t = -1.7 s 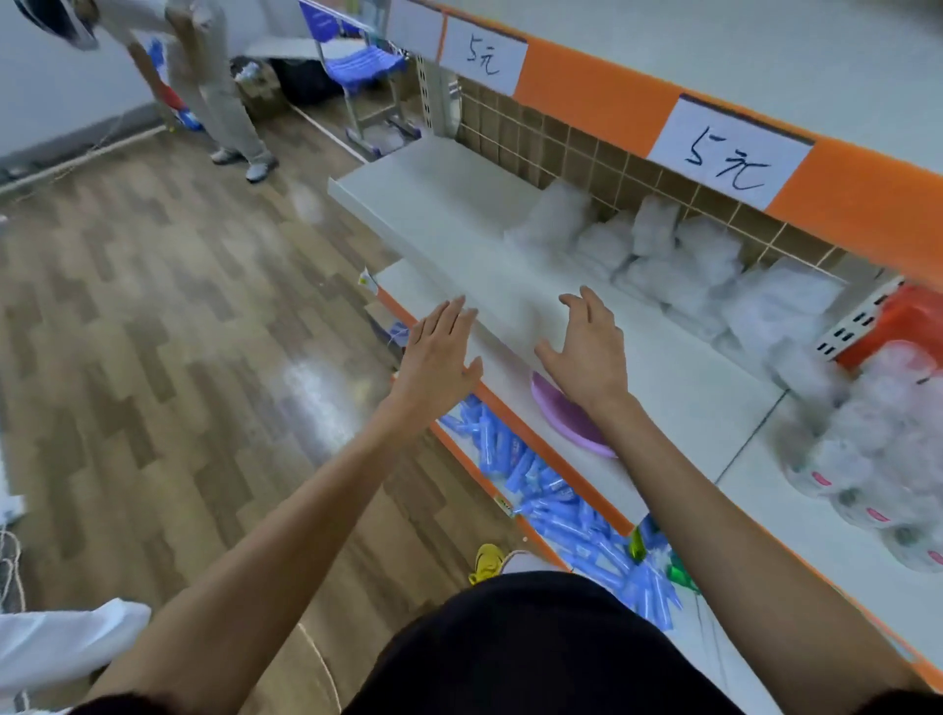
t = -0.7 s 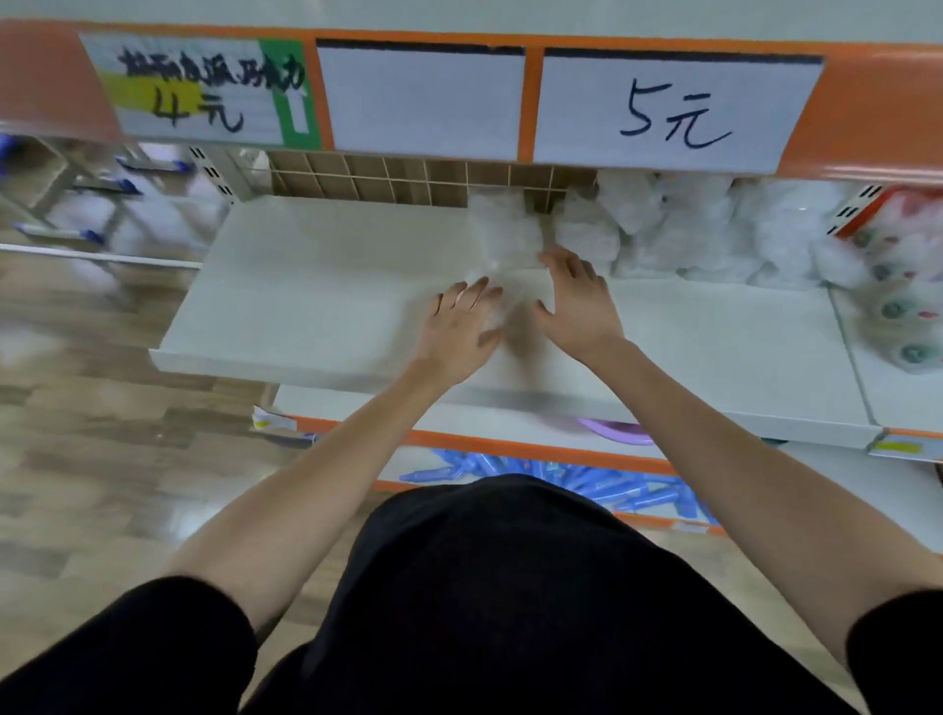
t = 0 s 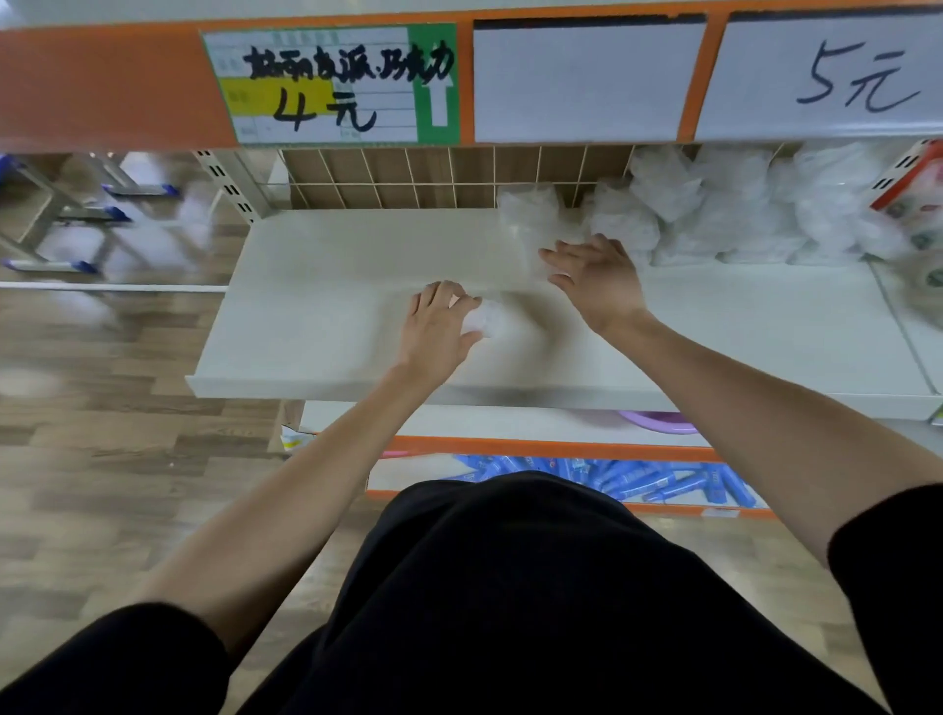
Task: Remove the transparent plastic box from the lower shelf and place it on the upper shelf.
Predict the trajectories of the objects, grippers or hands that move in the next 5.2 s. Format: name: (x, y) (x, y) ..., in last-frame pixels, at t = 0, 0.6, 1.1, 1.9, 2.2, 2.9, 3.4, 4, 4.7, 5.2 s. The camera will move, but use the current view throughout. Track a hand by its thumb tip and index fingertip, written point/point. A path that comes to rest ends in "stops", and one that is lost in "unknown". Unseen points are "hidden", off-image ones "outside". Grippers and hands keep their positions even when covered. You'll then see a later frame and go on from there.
transparent plastic box with label: (470, 314) (488, 319) (580, 332) outside outside outside outside outside outside outside
transparent plastic box with label: (551, 262) (547, 322) (667, 335) outside outside outside outside outside stops
left hand: (475, 334)/(471, 305) (487, 341)/(480, 297) (583, 357)/(575, 308) outside outside outside outside outside outside outside
right hand: (557, 271)/(548, 244) (545, 347)/(552, 314) (659, 357)/(673, 310) outside outside outside outside outside outside outside

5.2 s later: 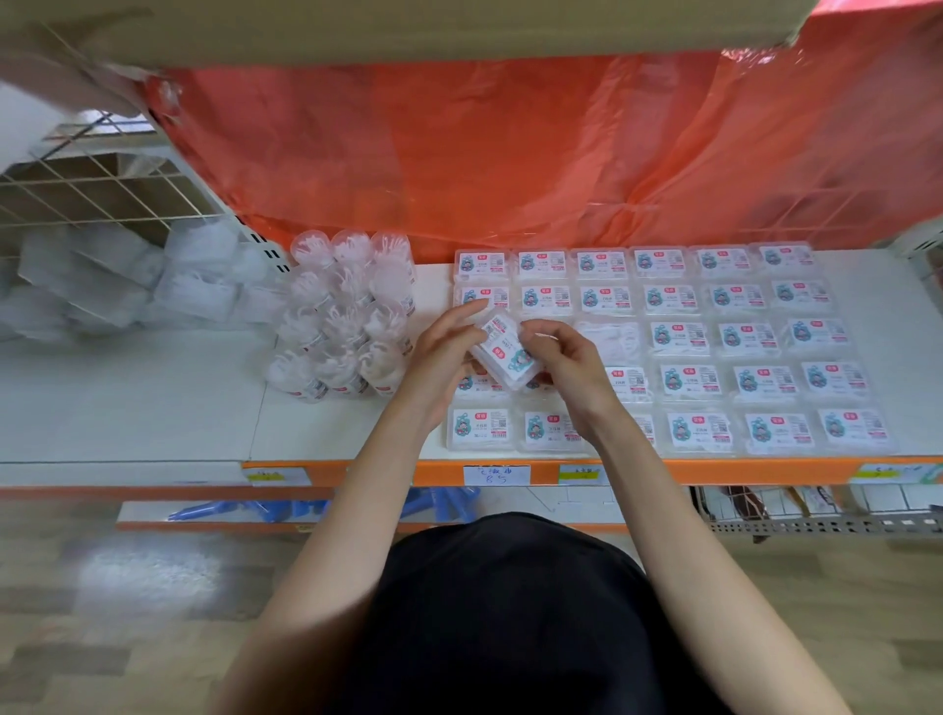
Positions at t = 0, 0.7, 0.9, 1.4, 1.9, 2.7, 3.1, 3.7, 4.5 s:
transparent plastic box with label: (505, 351) (515, 336) (528, 312) (484, 261) stops
transparent plastic box with label: (611, 341) (611, 341) (611, 341) (611, 341) (611, 341) (602, 337) (574, 337) (535, 356) (523, 354)
left hand: (483, 334)/(489, 305) (478, 319)/(501, 306) (482, 302)/(474, 282) (507, 339)/(489, 309) (507, 339)/(490, 315) (510, 334)/(490, 306) (511, 314)/(506, 309) (509, 345)/(509, 336) (498, 356)/(497, 321)
right hand: (524, 336)/(520, 331) (523, 360)/(520, 320) (531, 335)/(541, 298) (490, 282)/(502, 253) (490, 280)/(498, 250) (593, 381)/(605, 316) (577, 366)/(587, 306) (555, 359)/(559, 334) (565, 353)/(563, 326)

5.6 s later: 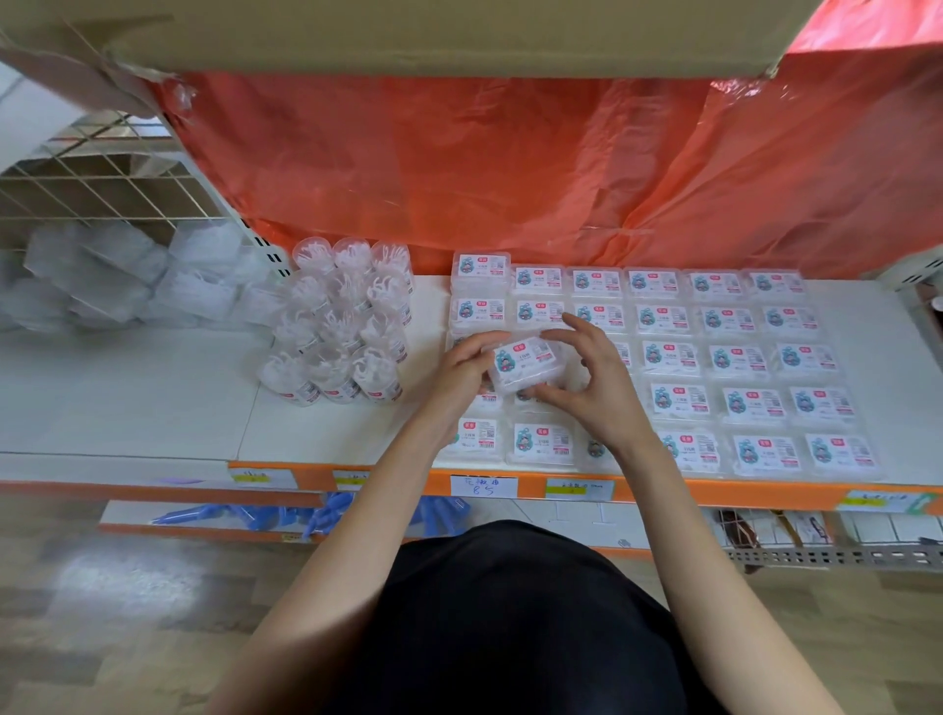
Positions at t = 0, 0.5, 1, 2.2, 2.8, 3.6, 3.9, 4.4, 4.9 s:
transparent plastic box with label: (525, 363) (553, 338) (567, 297) (541, 273) stops
transparent plastic box with label: hidden hidden hidden hidden (30, 296) (30, 296) (30, 296) (30, 296) outside
left hand: (485, 353)/(509, 335) (496, 351)/(487, 317) (515, 365)/(500, 341) (515, 364)/(501, 333) (302, 415)/(273, 380) outside outside outside outside
right hand: (527, 389)/(541, 334) (548, 359)/(567, 326) (561, 316)/(584, 288) (554, 335)/(556, 309) (369, 394)/(365, 366) outside (9, 363)/(7, 319) (49, 328)/(32, 300) (4, 367)/(7, 352)

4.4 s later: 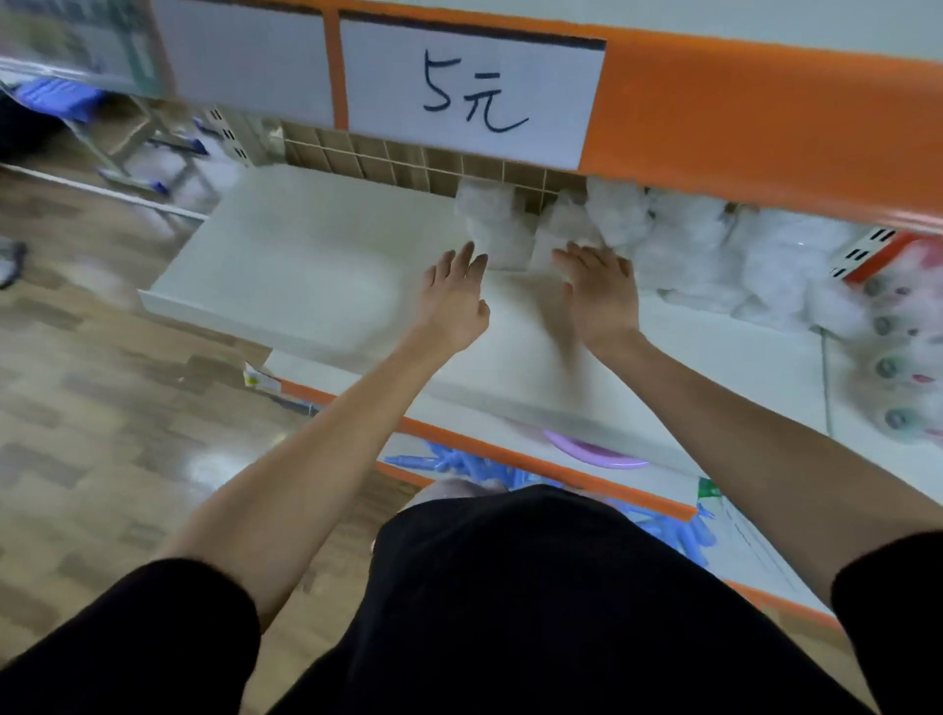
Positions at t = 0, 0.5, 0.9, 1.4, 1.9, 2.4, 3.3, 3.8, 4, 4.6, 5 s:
transparent plastic box with label: (504, 243) (503, 265) (468, 317) (471, 325) (675, 426) outside outside outside outside outside outside
transparent plastic box with label: (567, 236) (543, 282) (521, 333) (538, 342) (790, 440) outside outside outside outside stops
left hand: (478, 299)/(477, 251) (475, 291)/(496, 251) (448, 333)/(458, 306) (465, 339)/(475, 304) (665, 461)/(684, 386) outside outside outside outside outside outside
right hand: (581, 281)/(562, 247) (555, 316)/(549, 300) (535, 364)/(529, 345) (528, 364)/(552, 340) (766, 466)/(807, 439) outside outside outside outside outside outside

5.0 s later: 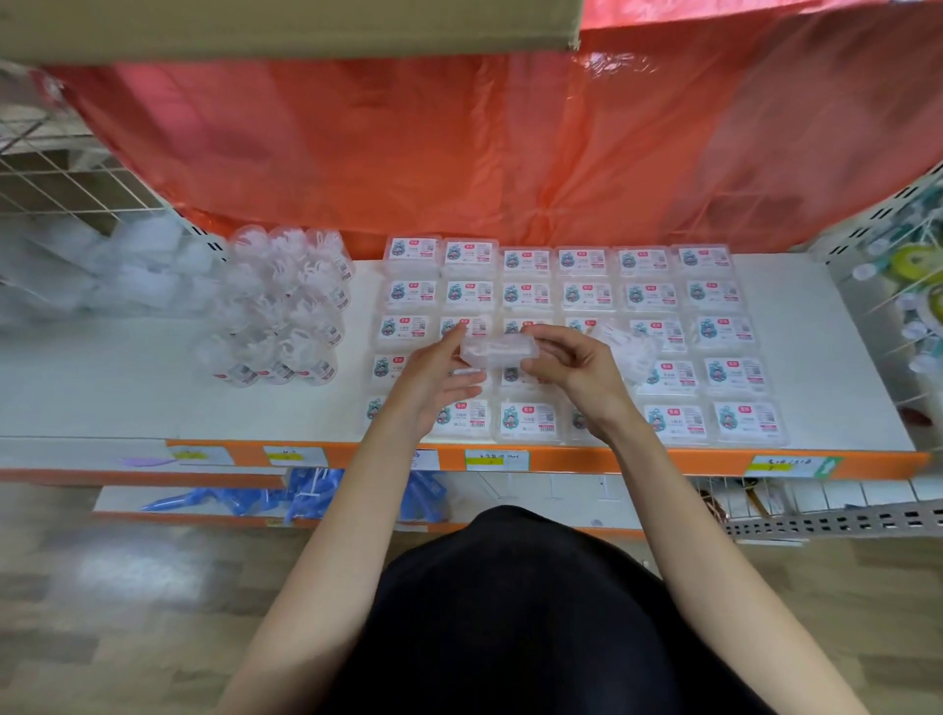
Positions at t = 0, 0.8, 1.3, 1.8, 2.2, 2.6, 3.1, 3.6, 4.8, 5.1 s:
transparent plastic box with label: (498, 349) (512, 337) (519, 337) (530, 305) (531, 256) stops
transparent plastic box with label: (628, 354) (628, 354) (628, 354) (628, 354) (628, 354) (628, 354) (607, 320) (600, 343) (521, 355) (522, 352)
left hand: (468, 329)/(477, 345) (483, 327)/(480, 319) (484, 322)/(507, 313) (483, 292)/(487, 279) (489, 328)/(476, 299) (488, 328)/(476, 300) (487, 326)/(478, 298) (517, 329)/(515, 317) (470, 324)/(499, 340) (496, 341)/(492, 330)
right hand: (526, 370)/(525, 335) (536, 339)/(543, 325) (513, 370)/(528, 308) (527, 331)/(538, 295) (533, 274)/(543, 245) (532, 274)/(538, 248) (573, 331)/(592, 293) (588, 375)/(601, 313) (541, 365)/(549, 332) (549, 372)/(543, 339)

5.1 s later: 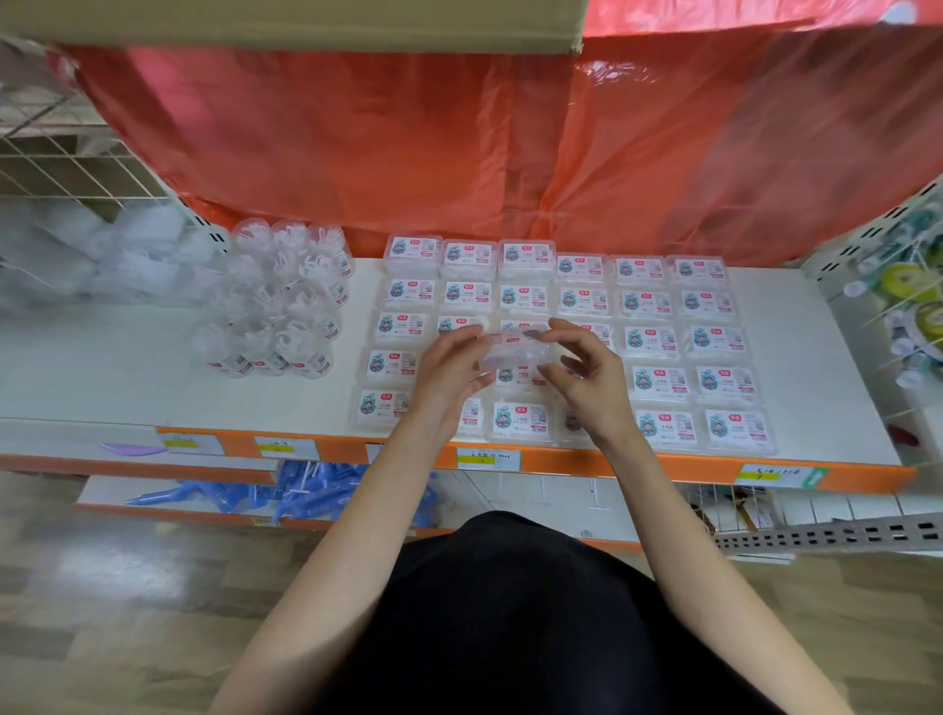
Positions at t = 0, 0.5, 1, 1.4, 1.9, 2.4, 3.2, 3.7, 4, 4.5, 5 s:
transparent plastic box with label: (517, 351) (521, 360) (525, 346) (534, 366) (586, 319) (597, 262) (587, 258) (587, 258) (587, 258) hidden hidden
left hand: (492, 339)/(489, 328) (493, 354)/(490, 323) (507, 345)/(504, 327) (506, 347)/(534, 337) (531, 336)/(524, 305) (549, 340)/(535, 311) (543, 333)/(536, 310) (525, 342)/(507, 298) (425, 358)/(405, 307) (82, 464)/(48, 416) outside
right hand: (543, 372)/(538, 339) (541, 350)/(540, 342) (526, 367)/(550, 338) (537, 392)/(542, 346) (582, 342)/(602, 311) (599, 285)/(618, 257) (605, 288)/(611, 263) (558, 343)/(559, 314) (454, 357)/(451, 327) (156, 430)/(154, 393) (39, 413)/(40, 368)

